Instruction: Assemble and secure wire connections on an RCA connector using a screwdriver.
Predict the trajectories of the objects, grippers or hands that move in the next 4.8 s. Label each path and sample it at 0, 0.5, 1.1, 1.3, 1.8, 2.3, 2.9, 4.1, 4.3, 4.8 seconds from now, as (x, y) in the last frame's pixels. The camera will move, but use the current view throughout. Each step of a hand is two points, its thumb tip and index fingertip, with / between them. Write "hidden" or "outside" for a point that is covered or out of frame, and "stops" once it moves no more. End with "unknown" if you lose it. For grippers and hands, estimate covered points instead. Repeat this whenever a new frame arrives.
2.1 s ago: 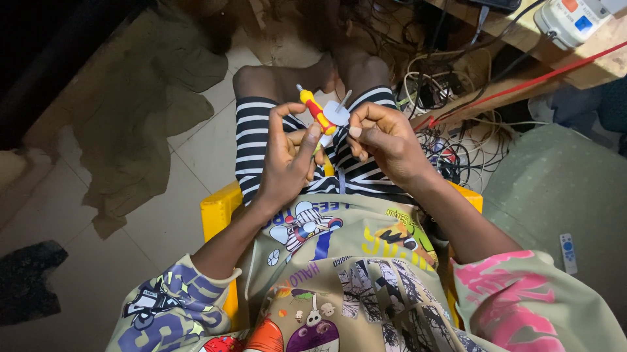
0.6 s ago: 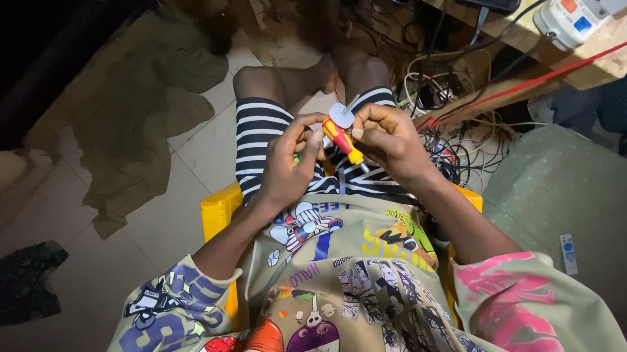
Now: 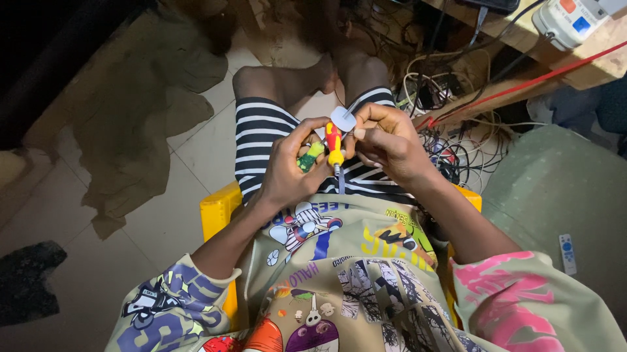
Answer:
yellow and red connector: (334, 145) (315, 115) (326, 121) (326, 125) (326, 134) stops
left hand: (329, 158)/(331, 124) (321, 135)/(313, 113) (333, 143)/(328, 105) (336, 147)/(329, 110) (330, 146)/(329, 119) (328, 149)/(329, 121) (330, 149)/(329, 128) (330, 147)/(330, 124) stops

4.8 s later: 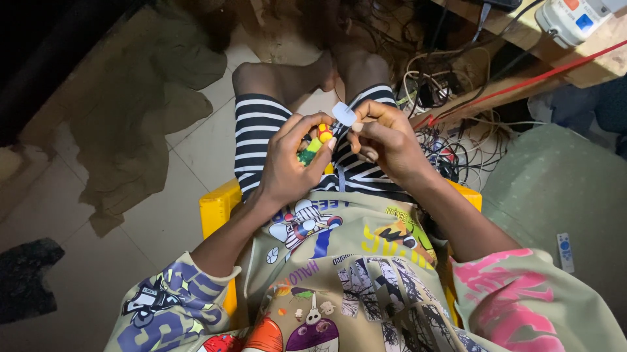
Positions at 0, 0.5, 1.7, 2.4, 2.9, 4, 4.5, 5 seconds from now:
yellow and red connector: (324, 133) (323, 130) (329, 135) (333, 140) (335, 141) (349, 150) (352, 160) (358, 156)
green camouflage screwdriver: (310, 152) (308, 150) (314, 154) (317, 156) (318, 159) (315, 170) (314, 175) (327, 157)
pale grey plastic piece on metal pin: (344, 114) (341, 111) (344, 110) (352, 118) stops
left hand: (329, 143)/(328, 120) (327, 143)/(326, 118) (327, 142)/(327, 130) (331, 146)/(329, 135) (334, 146)/(332, 137) (328, 139)/(334, 133) (327, 141)/(337, 138) (340, 152)/(343, 134)
right hand: (360, 124)/(355, 126) (351, 133)/(348, 133) (345, 134)/(346, 130) (345, 138)/(343, 130) (347, 137)/(342, 129) (345, 136)/(342, 127) (347, 139)/(338, 133) (351, 133)/(344, 123)

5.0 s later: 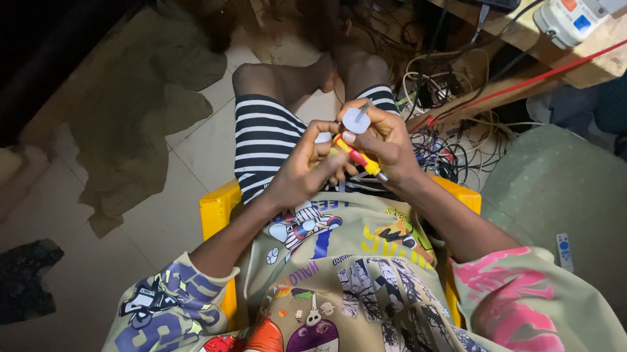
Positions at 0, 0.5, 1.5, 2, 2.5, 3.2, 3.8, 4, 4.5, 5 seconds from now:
yellow and red connector: (359, 157) (359, 149) (343, 121) (339, 121) (342, 124) (339, 123) (344, 131) stops
pale grey plastic piece on metal pin: (356, 120) (357, 112) (365, 108) (367, 108) (369, 112) (360, 105) stops
left hand: (341, 153)/(344, 136) (345, 153)/(335, 135) (341, 152)/(343, 139) (339, 151)/(342, 141) (341, 155)/(332, 135) (333, 146)/(329, 136) (335, 146)/(332, 137) (333, 146)/(333, 138) (330, 140)/(337, 135) (329, 139)/(341, 136)
right hand: (351, 135)/(345, 125) (353, 127)/(346, 119) (360, 122)/(353, 116) (363, 125)/(348, 119) (359, 128)/(340, 102) (359, 122)/(338, 106) (360, 125)/(338, 99) (360, 125)/(339, 100) (357, 122)/(344, 104) (358, 123)/(339, 109)

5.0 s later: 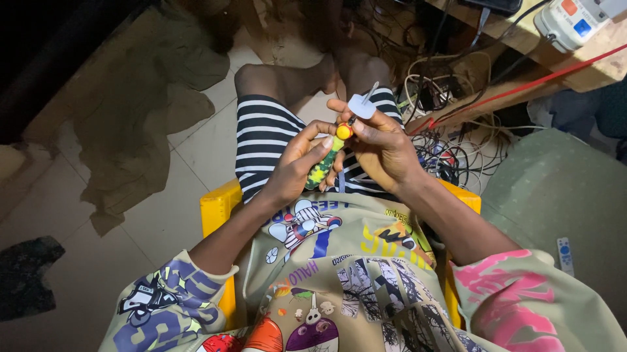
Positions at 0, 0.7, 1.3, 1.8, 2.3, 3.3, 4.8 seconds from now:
green camouflage screwdriver: (323, 165) (325, 166) (323, 168) (324, 154) (324, 155) (315, 177) (318, 153)
left hand: (328, 140)/(341, 137) (331, 142)/(343, 141) (328, 142)/(340, 141) (337, 149)/(341, 127) (339, 157)/(344, 117) (330, 154)/(348, 122) (328, 145)/(336, 121)
right hand: (357, 124)/(338, 110) (358, 127)/(342, 104) (357, 128)/(340, 105) (354, 129)/(346, 102) (349, 129)/(341, 110) (358, 132)/(353, 121) (339, 142)/(341, 125)

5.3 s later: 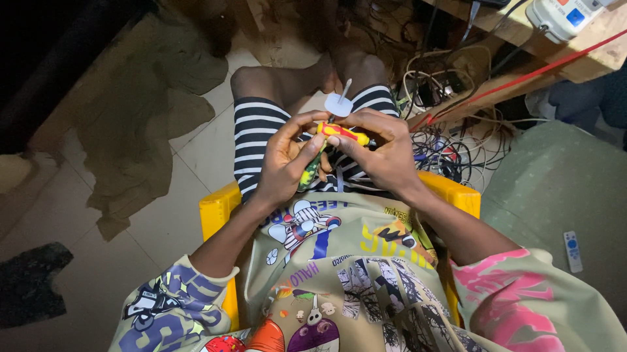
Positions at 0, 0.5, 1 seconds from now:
yellow and red connector: (344, 135) (340, 133) (328, 132)

